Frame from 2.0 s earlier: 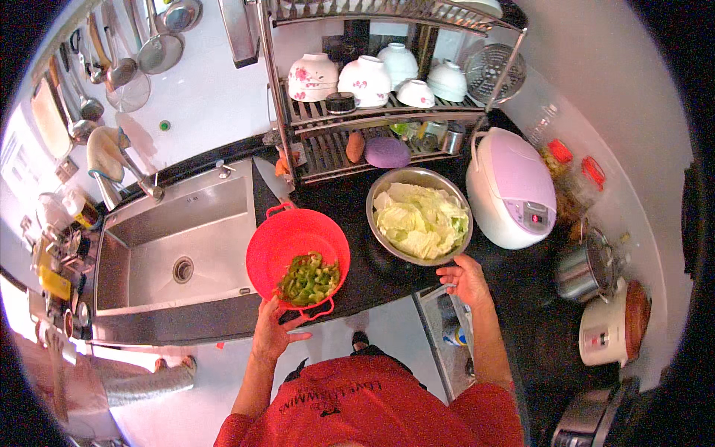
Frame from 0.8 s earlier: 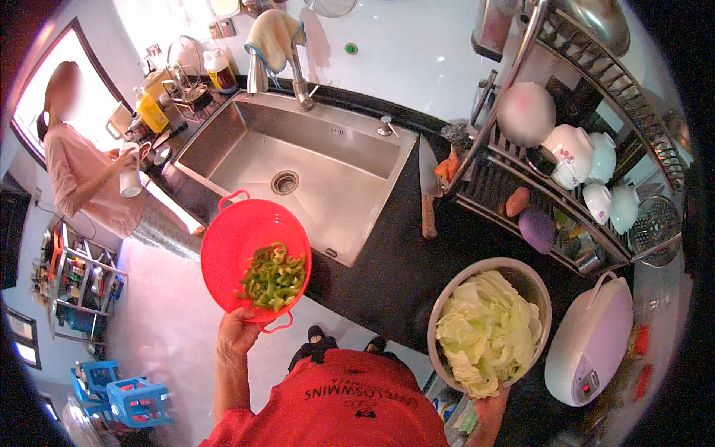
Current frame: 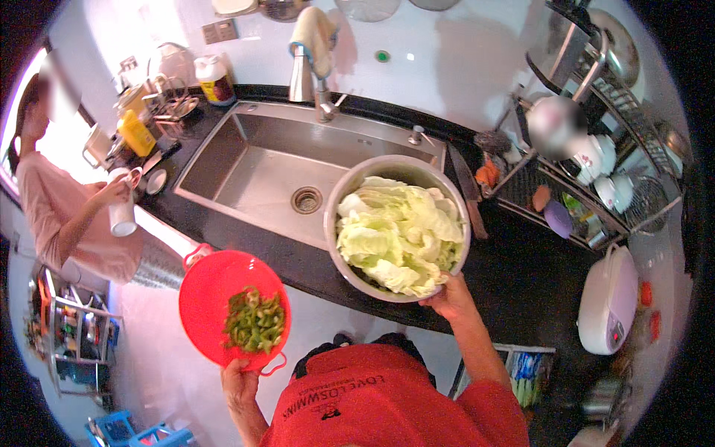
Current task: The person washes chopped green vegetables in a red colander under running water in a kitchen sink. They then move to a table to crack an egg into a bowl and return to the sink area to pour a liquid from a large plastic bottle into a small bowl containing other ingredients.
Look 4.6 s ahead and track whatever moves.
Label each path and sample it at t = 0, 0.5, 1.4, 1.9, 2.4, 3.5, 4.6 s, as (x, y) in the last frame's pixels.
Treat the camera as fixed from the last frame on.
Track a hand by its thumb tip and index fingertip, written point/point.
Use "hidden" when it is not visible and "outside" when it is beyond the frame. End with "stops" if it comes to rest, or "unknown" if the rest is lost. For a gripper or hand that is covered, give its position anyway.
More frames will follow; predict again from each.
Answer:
red colander with chopped green peppers: (235, 310) (231, 283) (219, 295) (208, 337) (223, 307) (254, 285) (481, 265)
steel bowl of cabbage leaves: (397, 229) (402, 239) (392, 204) (373, 196) stops
left hand: (246, 363)/(234, 332) (234, 338)/(233, 310) (234, 348)/(224, 318) (236, 379)/(227, 366) (245, 364)/(235, 340) (249, 338)/(242, 305) (444, 300)/(446, 282)
right hand: (435, 272)/(426, 257) (431, 288)/(426, 274) (422, 248)/(418, 237) (381, 216)/(375, 220) (388, 225)/(384, 232) (470, 312)/(468, 309) (520, 347)/(522, 342)

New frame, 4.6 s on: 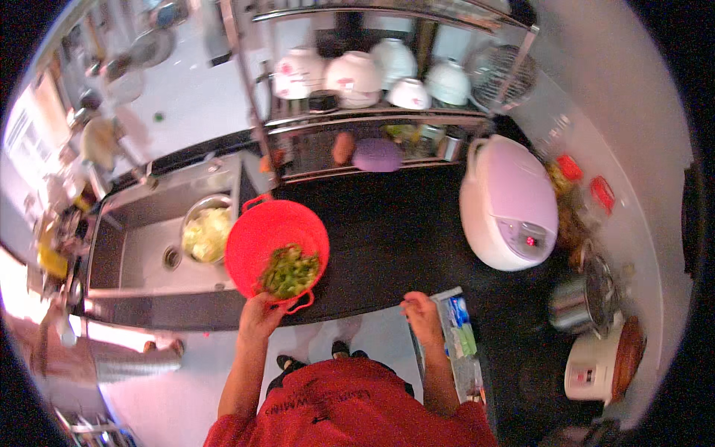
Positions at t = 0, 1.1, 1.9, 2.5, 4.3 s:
left hand: (273, 298)/(274, 280) (204, 354)/(209, 350) (237, 349)/(239, 343) (248, 366)/(248, 363) outside
right hand: (405, 303)/(406, 297) (423, 305)/(432, 296) (479, 260)/(485, 243) (516, 267)/(510, 252) (250, 353)/(247, 356)

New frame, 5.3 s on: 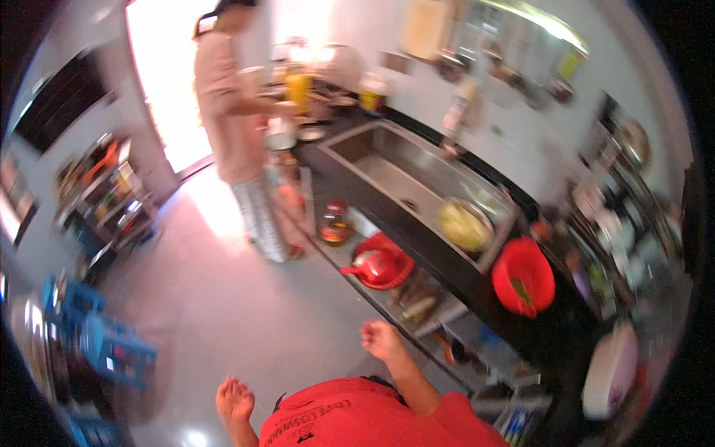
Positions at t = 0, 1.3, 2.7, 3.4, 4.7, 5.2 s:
left hand: (228, 380)/(230, 380) (284, 357)/(285, 355) (326, 278)/(325, 278) (347, 282)/(350, 269) (387, 205)/(387, 199) (351, 151)/(349, 150)
right hand: (372, 326)/(368, 325) (431, 298)/(428, 295) (417, 299)/(414, 296) (426, 319)/(423, 315) (454, 244)/(452, 244) (427, 213)/(426, 213)

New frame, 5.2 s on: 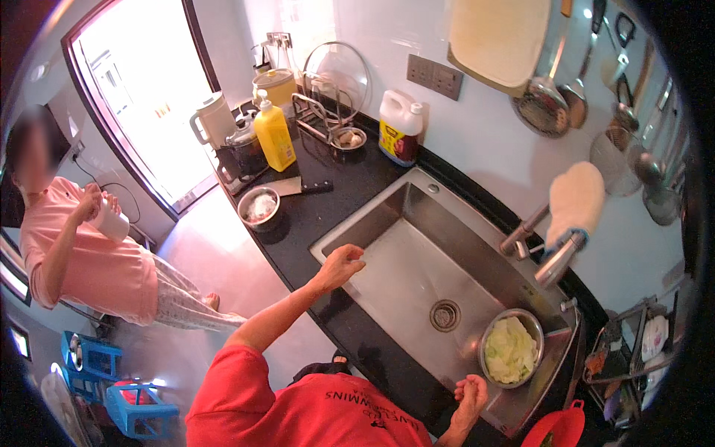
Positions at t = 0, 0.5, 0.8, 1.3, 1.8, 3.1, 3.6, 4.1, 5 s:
large plastic soy sauce jug: (400, 129) (400, 129) (401, 131) (388, 150) (367, 283) (333, 388) (326, 383) (298, 374) (248, 322)
small white bottle cap: (416, 108) (416, 108) (417, 116) (414, 122) (418, 246) (377, 373) (367, 369) (330, 354) (336, 310)
left hand: (365, 265)/(361, 255) (384, 113)/(393, 93) (396, 113)/(400, 105) (390, 140)/(386, 134) (374, 269)/(364, 249) (329, 389)/(322, 371) (325, 384)/(316, 367) (295, 375)/(284, 357) (238, 316)/(227, 306)
right hand: (471, 382)/(469, 378) (452, 334)/(454, 330) (451, 339)/(453, 336) (463, 314)/(463, 311) (403, 251)/(417, 235) (382, 382)/(373, 364) (372, 377)/(364, 361) (333, 362)/(334, 345) (333, 323)/(336, 304)

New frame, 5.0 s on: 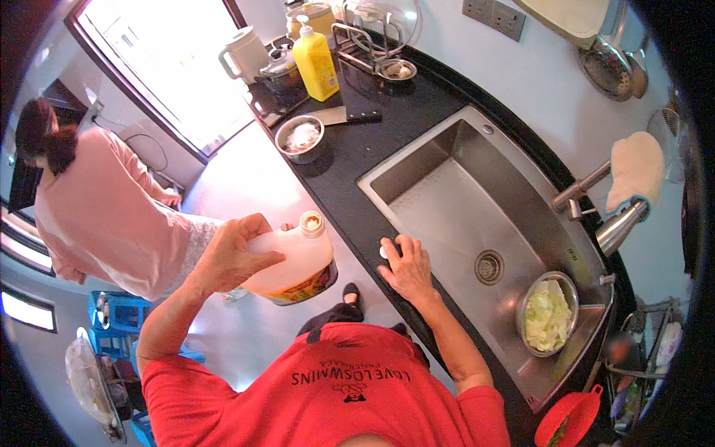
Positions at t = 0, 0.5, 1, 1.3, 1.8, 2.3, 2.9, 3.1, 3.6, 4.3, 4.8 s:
large plastic soy sauce jug: (290, 265) (262, 219) (252, 183) (252, 182) (251, 181) (251, 181) (247, 181) (245, 172) (260, 172) (349, 207) (356, 209)
small white bottle cap: (385, 251) (389, 249) (389, 249) (389, 249) (389, 249) (389, 249) (389, 249) (389, 249) (389, 246) (362, 172) (376, 174)
left hand: (279, 257)/(266, 246) (258, 184)/(263, 170) (263, 141)/(269, 136) (269, 137)/(272, 136) (270, 134)/(273, 134) (271, 132)/(274, 132) (248, 142)/(255, 136) (234, 151)/(243, 137) (243, 155)/(254, 136) (336, 195)/(349, 175) (341, 195)/(355, 177)
right hand: (380, 266)/(387, 244) (279, 243)/(285, 212) (261, 198)/(266, 188) (260, 194)/(261, 190) (259, 191)/(260, 188) (261, 189)/(262, 187) (257, 200)/(276, 185) (285, 221)/(297, 197) (387, 247)/(397, 238) (368, 181)/(368, 167) (373, 188)/(393, 178)

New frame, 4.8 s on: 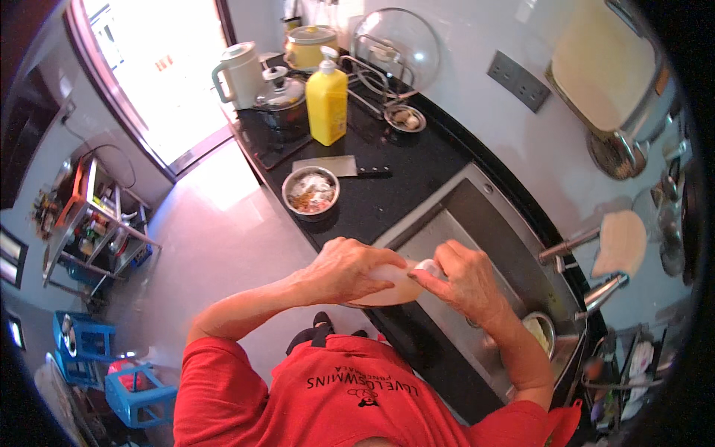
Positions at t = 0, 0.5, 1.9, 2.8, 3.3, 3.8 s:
large plastic soy sauce jug: (385, 286) (393, 282) (443, 149) (469, 127) stops
small white bottle cap: (427, 269) (432, 268) (485, 129) (499, 107) (499, 107) hidden
left hand: (387, 285)/(399, 265) (392, 285)/(403, 263) (456, 134)/(462, 125) (444, 123)/(460, 107) (230, 291)/(224, 285) (202, 311)/(200, 305)
right hand: (419, 279)/(438, 269) (427, 278)/(435, 254) (483, 265)/(485, 264) (464, 274)/(462, 275) (375, 286)/(374, 285) (281, 296)/(284, 297)

